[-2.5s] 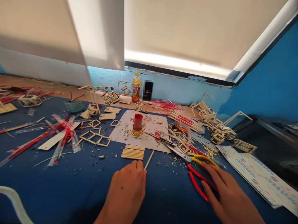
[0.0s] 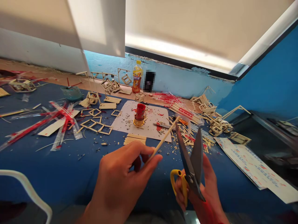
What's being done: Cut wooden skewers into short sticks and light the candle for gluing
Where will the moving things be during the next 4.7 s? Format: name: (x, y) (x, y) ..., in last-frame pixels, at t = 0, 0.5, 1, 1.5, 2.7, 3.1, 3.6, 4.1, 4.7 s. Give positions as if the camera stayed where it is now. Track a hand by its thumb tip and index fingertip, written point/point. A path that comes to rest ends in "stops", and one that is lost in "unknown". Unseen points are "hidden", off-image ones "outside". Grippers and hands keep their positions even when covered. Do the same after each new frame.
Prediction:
scissors with red and yellow handles: (193, 182) (190, 182) (193, 181) (193, 183) (196, 191) (194, 192) (193, 192) (191, 191) (182, 150)
long wooden skewer: (158, 147) (169, 156) (170, 160) (169, 159) (172, 163) (170, 164) (167, 165) (166, 165) (138, 138)
left hand: (154, 157)/(151, 162) (167, 168)/(168, 170) (161, 183)/(156, 172) (161, 179)/(156, 174) (157, 177)/(160, 174) (155, 175)/(160, 177) (153, 173)/(157, 178) (153, 172)/(154, 181) (135, 143)/(132, 136)
right hand: (183, 167)/(193, 154) (194, 210)/(198, 151) (187, 200)/(195, 157) (188, 205)/(191, 201) outside/(197, 223) outside/(190, 218) outside/(185, 213) outside/(180, 205) (181, 158)/(192, 162)

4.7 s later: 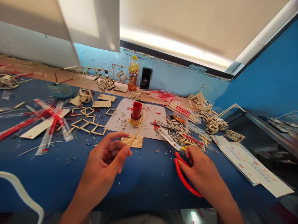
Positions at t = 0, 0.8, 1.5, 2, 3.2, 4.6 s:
scissors with red and yellow handles: (179, 149) (171, 141) stops
long wooden skewer: (134, 139) (164, 147) (147, 143) (146, 144) (140, 150) (144, 158)
left hand: (131, 145)/(127, 137) (137, 153)/(142, 148) (136, 143)/(142, 136) (131, 144)/(142, 137) (131, 142)/(141, 143) (138, 154)/(142, 141)
right hand: (179, 158)/(189, 162) (167, 157)/(155, 153) (148, 150)/(142, 152) (147, 152)/(142, 154) (141, 156)/(138, 156) (146, 169)/(137, 168)

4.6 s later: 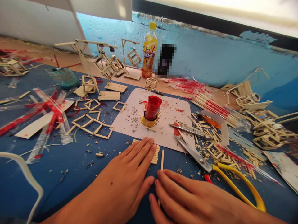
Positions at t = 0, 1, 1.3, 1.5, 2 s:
long wooden skewer: (161, 182) (152, 180) (150, 186) stops
left hand: (153, 176)/(158, 152) (142, 178)/(159, 156) (138, 178)/(159, 159) (138, 179)/(158, 158) (138, 183)/(159, 157)
right hand: (164, 206)/(150, 196) (157, 196)/(148, 185) (158, 199)/(148, 188) (157, 199)/(146, 192) (157, 190)/(148, 198)

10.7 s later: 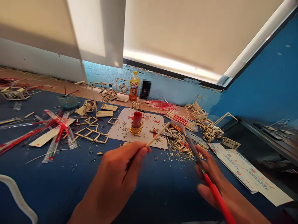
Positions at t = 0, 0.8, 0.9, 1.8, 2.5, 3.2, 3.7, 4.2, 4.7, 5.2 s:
scissors with red and yellow handles: (203, 170) (174, 146) stops
long wooden skewer: (147, 146) (138, 169) (141, 170) (147, 152) (146, 158) (147, 156) (146, 160) (147, 161) (145, 165) (147, 170)
left hand: (145, 148)/(149, 155) (151, 167)/(151, 177) (153, 169)/(152, 181) (158, 149)/(158, 156) (155, 155)/(158, 162) (162, 154)/(161, 159) (158, 158)/(160, 164) (158, 160)/(161, 165) (161, 161)/(163, 166) (162, 166)/(165, 170)
right hand: (189, 169)/(192, 146) (185, 165)/(186, 164) (177, 168)/(175, 165) (167, 151)/(168, 160) (167, 155)/(167, 167) (170, 155)/(168, 160) (167, 158)/(166, 165) (169, 160)/(168, 168) (170, 161)/(167, 170) (170, 165)/(170, 178)

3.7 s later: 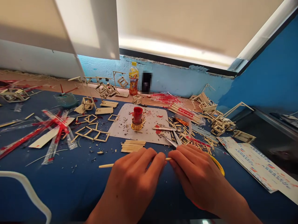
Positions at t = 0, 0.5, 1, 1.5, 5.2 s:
long wooden skewer: (147, 162) (148, 162) (146, 168) (149, 172) (136, 184)
left hand: (161, 160)/(163, 166) (161, 163)/(165, 168) (164, 164)/(167, 168) (165, 169)/(168, 172) (165, 187)/(171, 168)
right hand: (171, 159)/(170, 166) (173, 161)/(172, 169) (174, 161)/(172, 172) (174, 167)/(175, 181) unknown

